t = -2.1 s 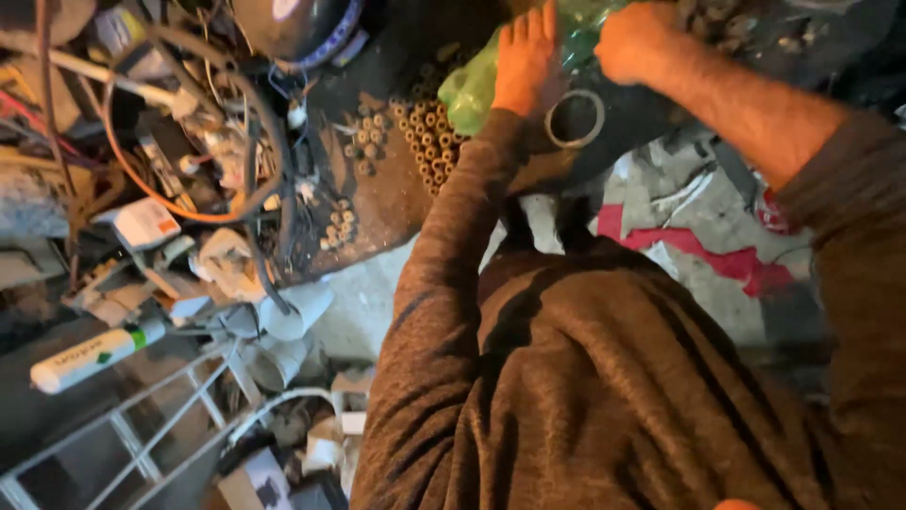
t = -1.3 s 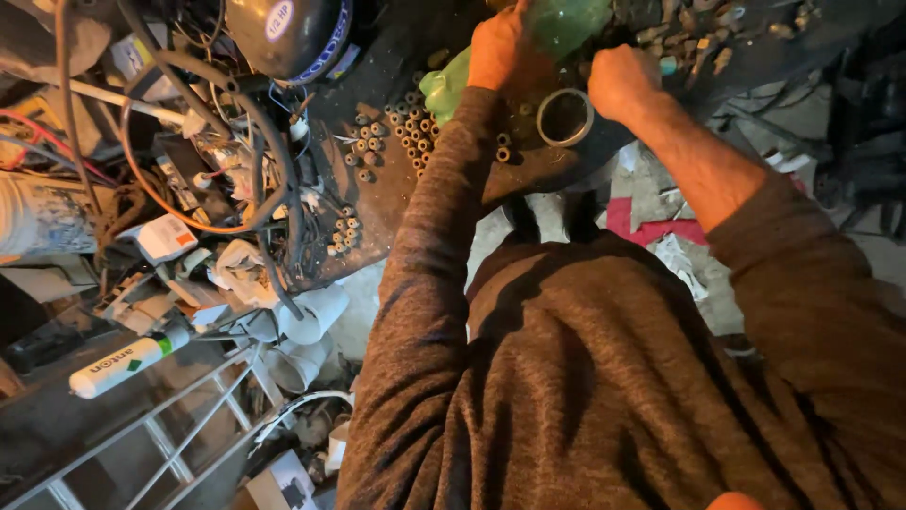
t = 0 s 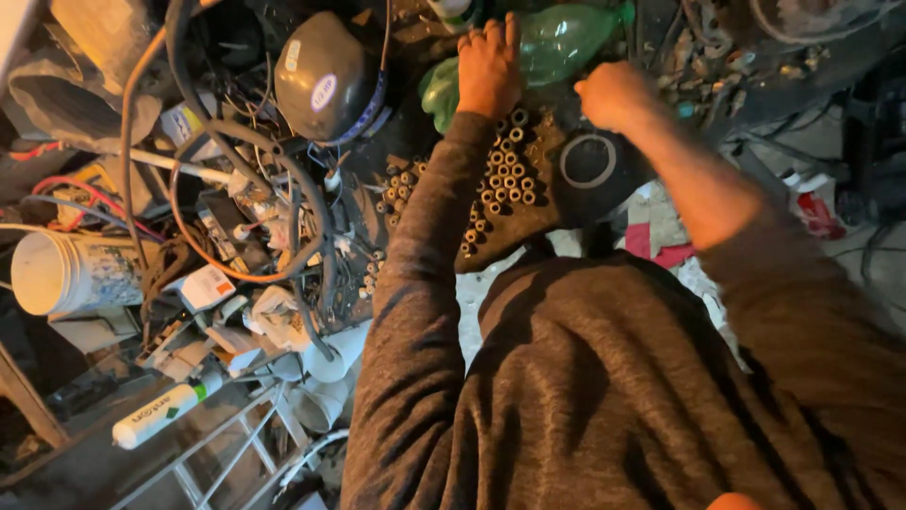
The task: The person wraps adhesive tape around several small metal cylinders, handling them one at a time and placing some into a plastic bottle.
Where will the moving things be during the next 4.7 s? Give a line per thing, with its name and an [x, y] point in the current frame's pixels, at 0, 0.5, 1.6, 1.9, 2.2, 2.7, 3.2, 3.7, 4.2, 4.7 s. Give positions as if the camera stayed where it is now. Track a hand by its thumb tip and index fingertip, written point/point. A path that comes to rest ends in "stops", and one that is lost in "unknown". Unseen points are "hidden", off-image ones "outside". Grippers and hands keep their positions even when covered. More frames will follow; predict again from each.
green plastic bottle: [528, 57] [529, 48] [553, 59] [558, 64] [558, 62] [554, 49] [546, 69] [530, 74] [517, 63] [519, 77]
green bottle top with neck: [606, 21] [610, 8] [634, 32] [641, 35] [634, 27] [632, 10] [625, 36] [624, 45] [594, 25] outside
knife with thin metal blade: [588, 73] [583, 72] [601, 84] hidden hidden hidden [602, 88] [586, 103] [577, 86] outside
left hand: [511, 58]/[509, 16] [524, 68]/[509, 18] [546, 89]/[539, 14] [554, 86]/[544, 20] [555, 86]/[536, 18] [554, 68]/[531, 26] [558, 100]/[535, 22] [540, 89]/[507, 29] [536, 77]/[483, 31] [536, 101]/[484, 45]
right hand: [578, 92]/[598, 104] [578, 89]/[595, 100] [593, 96]/[611, 113] [596, 100]/[609, 114] [602, 112]/[606, 116] [610, 107]/[611, 108] [596, 104]/[616, 119] [582, 118]/[603, 130] [580, 112]/[602, 127] [650, 34]/outside

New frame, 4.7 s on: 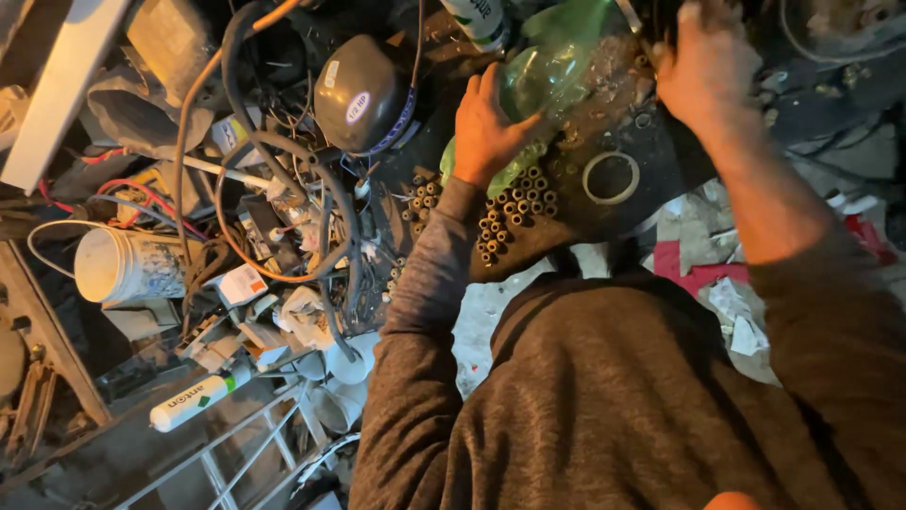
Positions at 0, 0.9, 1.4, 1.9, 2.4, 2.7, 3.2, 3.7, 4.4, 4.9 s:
green plastic bottle: [527, 92] [493, 289] [486, 426] outside outside [714, 442] [682, 475] [538, 430] [514, 383] [498, 392]
green bottle top with neck: [580, 17] [570, 236] [586, 360] [887, 452] [873, 445] [797, 442] stops
knife with thin metal blade: [628, 16] [530, 189] hidden hidden hidden hidden hidden hidden hidden hidden
left hand: [543, 115]/[495, 62] [509, 303]/[499, 235] [521, 440]/[532, 417] outside outside/[671, 497] [690, 479]/[675, 458] outside [512, 447]/[551, 421] [534, 399]/[553, 377] [524, 375]/[545, 355]
right hand: [658, 53]/[683, 18] [552, 294]/[534, 249] [546, 441]/[523, 361] [794, 488]/[793, 463] [870, 440]/outside [768, 481]/[806, 407] [793, 485]/[786, 418] [615, 449]/[592, 378] [541, 335]/[550, 324] [574, 378]/[537, 338]

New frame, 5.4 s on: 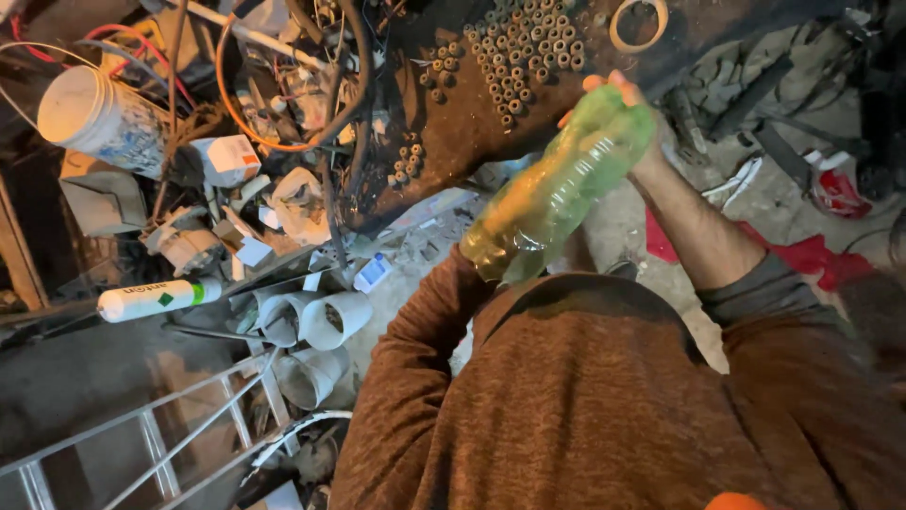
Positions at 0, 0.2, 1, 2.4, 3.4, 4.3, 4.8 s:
green plastic bottle: [558, 181] [532, 183] [546, 159] [531, 147] [567, 139] [539, 178] [512, 192]
left hand: [512, 160]/[532, 137] [565, 141]/[585, 116] [601, 115]/[624, 80] [517, 131]/[566, 101] [578, 169]/[590, 148] [510, 194]/[546, 191] [427, 237]/[390, 186]
right hand: [624, 77]/[591, 84] [607, 73]/[573, 85] [625, 111]/[599, 77] [614, 46]/[572, 62] [641, 51]/[616, 69] [582, 111]/[573, 118] [509, 136]/[473, 171]

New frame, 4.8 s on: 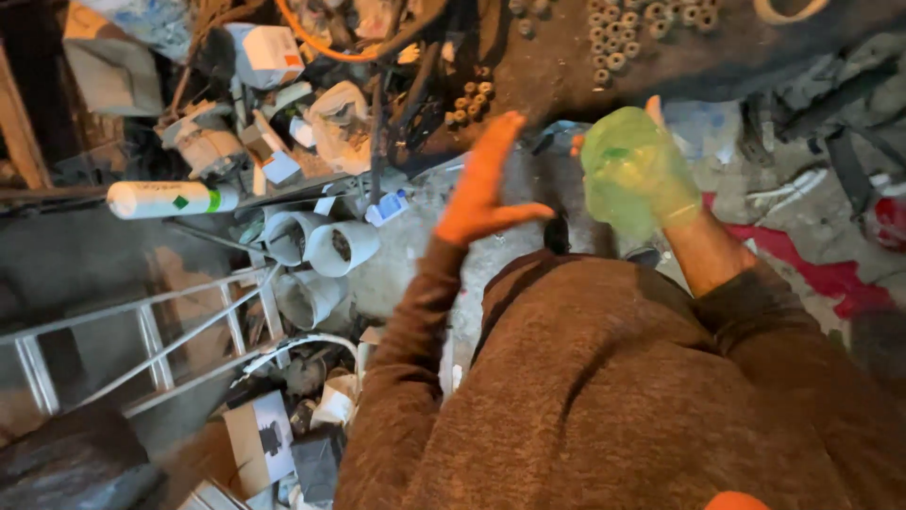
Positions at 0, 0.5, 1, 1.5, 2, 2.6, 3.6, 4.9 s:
green plastic bottle: [634, 170] [571, 102] [574, 62] [612, 53] [623, 53] [619, 69] [632, 43] [664, 36]
left hand: [548, 206]/[523, 130] [541, 135]/[504, 73] [523, 95]/[501, 46] [560, 86]/[537, 27] [559, 92]/[530, 19] [506, 23]/[549, 15] outside [549, 0]/outside
right hand: [659, 101]/[596, 129] [608, 54]/[598, 53] [671, 63]/[659, 57] [641, 36]/[609, 56] [613, 30]/[582, 52] [558, 24]/[533, 34] outside outside

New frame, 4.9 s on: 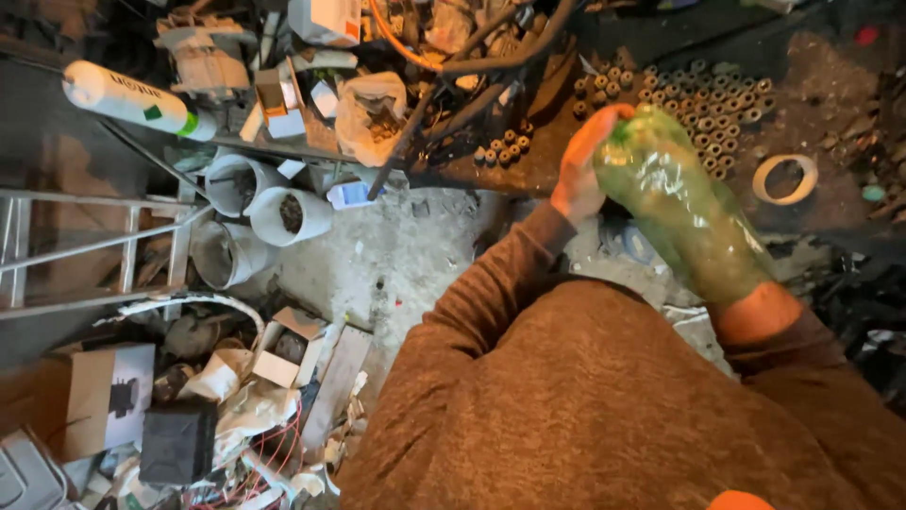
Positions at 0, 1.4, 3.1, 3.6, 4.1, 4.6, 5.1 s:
green plastic bottle: [682, 205] [675, 200] hidden hidden outside hidden hidden
roll of masking tape: [784, 180] [784, 180] [784, 180] [784, 180] [784, 180] [784, 180] [809, 262]
left hand: [611, 124]/[639, 119] [602, 111]/[620, 113] [536, 282]/[527, 290] [530, 303]/[519, 312] [493, 307]/[489, 320] [510, 271]/[500, 265] [701, 314]/[698, 285]
right hand: [728, 173]/[703, 157] [659, 160]/[635, 153] unknown

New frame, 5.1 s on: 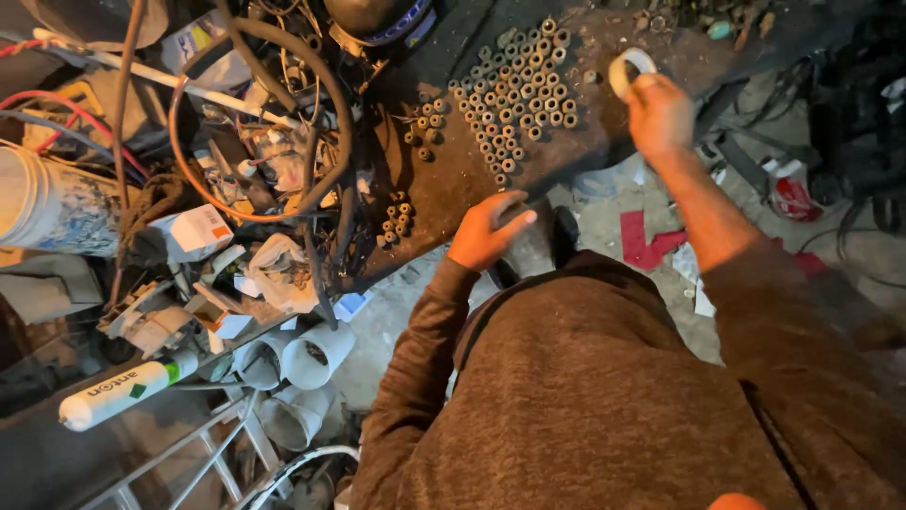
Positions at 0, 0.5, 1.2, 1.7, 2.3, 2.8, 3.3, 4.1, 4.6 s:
roll of masking tape: [633, 74] [602, 101] [554, 127] [548, 144] [542, 151] [553, 152] [538, 170] [525, 165] [523, 166]
left hand: [531, 217]/[522, 193] [576, 133]/[569, 93] [530, 127]/[515, 96] [521, 148]/[525, 108] [513, 145]/[507, 112] [517, 148]/[517, 120] [524, 166]/[513, 155] [525, 168]/[503, 166] [505, 169]/[487, 156]
right hand: [626, 95]/[634, 94] [657, 104]/[659, 69] [589, 167]/[582, 142] [573, 162]/[576, 150] [570, 193]/[572, 136] [561, 147]/[575, 147] [565, 144]/[560, 120] [545, 145]/[556, 148] [558, 140]/[567, 135]

